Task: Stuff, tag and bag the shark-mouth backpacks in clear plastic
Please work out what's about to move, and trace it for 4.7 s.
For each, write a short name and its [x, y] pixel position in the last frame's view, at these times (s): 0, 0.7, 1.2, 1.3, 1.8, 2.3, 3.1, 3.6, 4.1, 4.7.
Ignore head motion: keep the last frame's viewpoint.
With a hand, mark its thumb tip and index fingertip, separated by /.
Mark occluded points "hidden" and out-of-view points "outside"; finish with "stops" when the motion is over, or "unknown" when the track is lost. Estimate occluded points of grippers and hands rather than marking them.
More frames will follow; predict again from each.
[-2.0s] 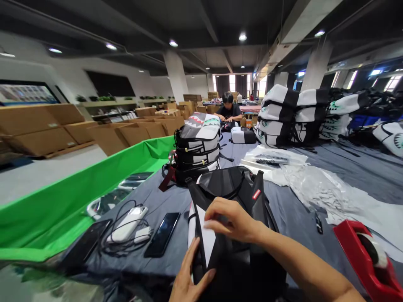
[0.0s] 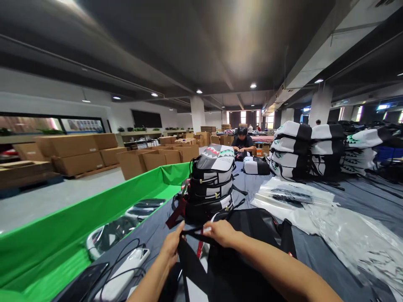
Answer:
black and white backpack: [242, 264] [248, 273] [250, 268] [252, 266] [249, 256] [243, 260] [266, 299] outside outside outside
left hand: [185, 216]/[189, 227] [220, 197]/[215, 208] [237, 215]/[232, 219] [236, 213]/[231, 208] [275, 233]/[279, 232] [279, 235]/[282, 238] [277, 223]/[276, 215] [280, 280]/[278, 301] [226, 216]/[214, 211] [234, 250]/[233, 238]
right hand: [203, 236]/[205, 229] [223, 235]/[217, 235] [278, 283]/[274, 274] [289, 224]/[289, 219] [273, 220]/[273, 218] [287, 242]/[290, 243] [271, 216]/[277, 217] [250, 216]/[253, 208] [243, 222]/[250, 209] [259, 254]/[255, 239]

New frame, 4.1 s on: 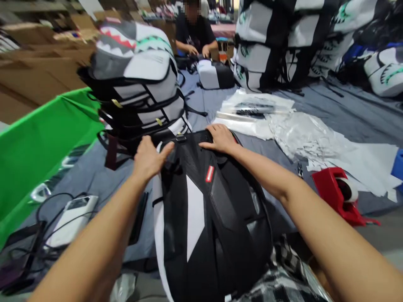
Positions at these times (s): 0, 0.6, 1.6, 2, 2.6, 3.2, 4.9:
black and white backpack: [211, 214] [222, 217] [229, 176] [230, 173] [228, 177] [223, 165] [219, 172]
left hand: [172, 143]/[157, 140] [192, 171]/[189, 161] [228, 165]/[221, 152] [227, 164]/[218, 152] [227, 165]/[220, 151] [220, 155]/[217, 144] [212, 180]/[215, 169]
right hand: [200, 144]/[207, 129] [219, 167]/[214, 157] [237, 140]/[231, 132] [235, 139]/[228, 134] [191, 145]/[190, 140] [195, 147]/[189, 136] [207, 205]/[211, 208]

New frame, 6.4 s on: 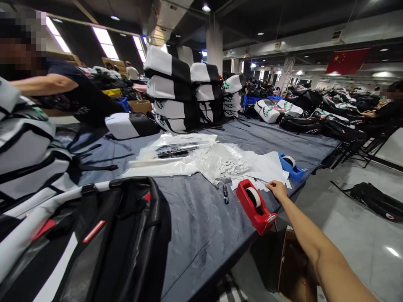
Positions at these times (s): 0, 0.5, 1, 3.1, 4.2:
black and white backpack: [85, 247] [85, 247] [85, 247] [85, 247] [78, 277]
white wrapping tissue sheet: [264, 169] [268, 168] [284, 300] outside outside
small white tissue scrap: hidden hidden hidden [211, 193] [145, 271]
right hand: [266, 185]/[267, 187] [272, 176]/[272, 180] [234, 260]/[247, 257] [204, 182]/[202, 177] outside

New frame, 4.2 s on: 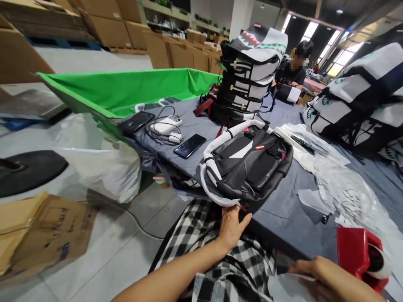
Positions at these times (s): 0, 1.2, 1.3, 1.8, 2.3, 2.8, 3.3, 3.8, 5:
white wrapping tissue sheet: [291, 289] [241, 210] [240, 210] [244, 239] [239, 229] [243, 226] [241, 224] [240, 210] [240, 207]
left hand: [249, 215]/[246, 212] [236, 217]/[229, 208] [237, 210]/[235, 206] [239, 207]/[238, 205] [237, 205]/[240, 204] [242, 205]/[239, 203] [240, 206]/[239, 210] [233, 219]/[242, 214] [231, 209]/[236, 203]
right hand: [297, 278]/[294, 284] [244, 209]/[249, 217] [243, 208]/[250, 217] [251, 199]/[251, 205] [239, 212]/[236, 211] [249, 212]/[250, 207] [244, 206]/[242, 215] [245, 204]/[244, 214] [246, 204]/[245, 212]

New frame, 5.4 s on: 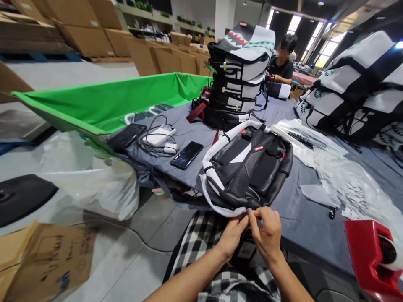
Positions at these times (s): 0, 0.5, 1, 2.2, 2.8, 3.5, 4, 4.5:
black and white backpack: [247, 164] [247, 166] [240, 168] [248, 168] [247, 167] [246, 169] [247, 172] [263, 188]
white wrapping tissue sheet: [248, 216] [253, 221] [260, 237] [253, 222] [253, 223] [250, 223] [252, 228] hidden
left hand: [250, 215]/[254, 211] [255, 218]/[253, 213] [257, 220]/[251, 220] [261, 218]/[255, 215] [251, 211]/[252, 216] [250, 212]/[246, 210] unknown
right hand: [252, 211]/[253, 219] [263, 215]/[261, 218] outside [255, 217]/[258, 221] [259, 215]/[257, 219] [252, 214]/[253, 223] [253, 217]/[252, 223] [300, 250]/[299, 242]

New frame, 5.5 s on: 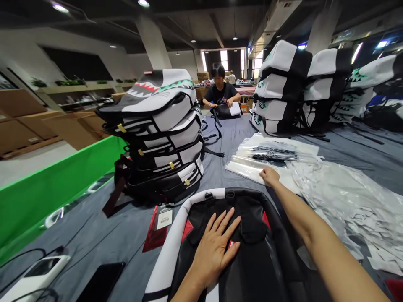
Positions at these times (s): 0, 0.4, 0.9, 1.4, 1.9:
clear plastic bag: [264, 168] [263, 167] [277, 167] [276, 275] outside
left hand: [236, 240]/[242, 217] [237, 240]/[242, 217] [237, 237]/[242, 217] outside/[211, 294] outside
right hand: [261, 172]/[262, 174] [265, 163]/[266, 164] [263, 150]/[259, 154] unknown

